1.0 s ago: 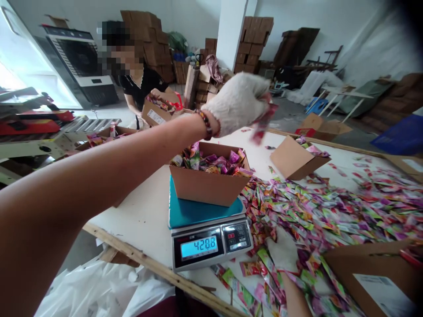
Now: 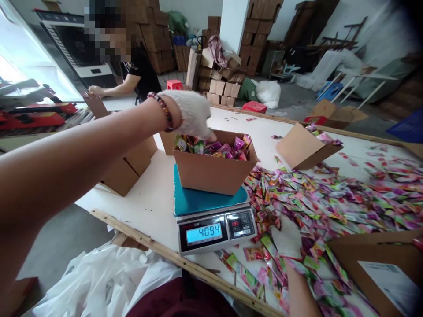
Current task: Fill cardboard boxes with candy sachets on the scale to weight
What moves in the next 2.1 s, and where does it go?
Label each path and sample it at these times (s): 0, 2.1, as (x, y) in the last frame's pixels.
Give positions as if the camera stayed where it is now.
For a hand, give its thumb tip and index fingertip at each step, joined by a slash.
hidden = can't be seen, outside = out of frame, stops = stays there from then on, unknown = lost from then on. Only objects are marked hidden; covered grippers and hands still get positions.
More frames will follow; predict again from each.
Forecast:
open cardboard box of candy sachets: (213, 163) (175, 138)
labelled cardboard box of candy sachets: (380, 271) (328, 200)
left hand: (218, 138)/(200, 126) (182, 142)/(177, 138)
right hand: (274, 225)/(276, 225) (336, 200)/(341, 194)

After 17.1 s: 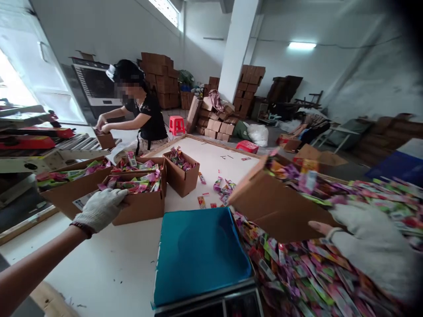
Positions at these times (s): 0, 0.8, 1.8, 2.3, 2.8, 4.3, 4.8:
open cardboard box of candy sachets: (288, 201) (211, 235) stops
orange candy sachet: (309, 174) (181, 211) (181, 211) (181, 211) (181, 211) (181, 211) (185, 202)
left hand: (126, 195)/(127, 197) (114, 251)/(131, 206) (121, 273)/(125, 265) (121, 277)/(123, 271) (122, 277)/(126, 266) (123, 279)/(127, 270) (119, 281)/(124, 273)
right hand: (308, 226)/(326, 236) (273, 267)/(287, 200) unknown

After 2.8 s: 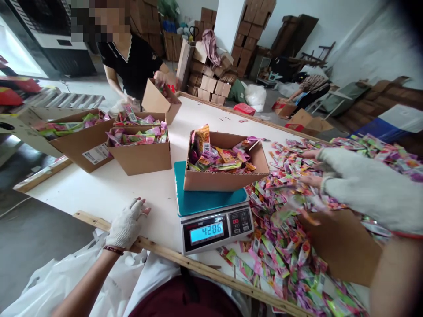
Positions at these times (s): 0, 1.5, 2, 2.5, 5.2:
open cardboard box of candy sachets: (344, 245) (344, 245) (344, 245) (344, 245) (215, 174)
orange candy sachet: (204, 139) (204, 139) (207, 131) hidden hidden
left hand: (147, 208)/(146, 203) (147, 209)/(147, 205) (144, 211)/(146, 207) (146, 206)/(146, 203) (101, 205)/(97, 191)

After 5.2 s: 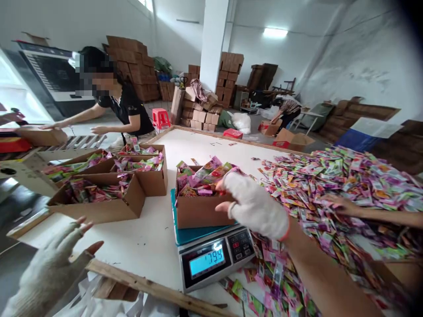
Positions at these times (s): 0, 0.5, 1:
left hand: (99, 240)/(97, 226) (148, 248)/(150, 248) (145, 248)/(149, 245)
right hand: (221, 198)/(219, 189) (220, 173)/(226, 154) (241, 161)/(239, 162)

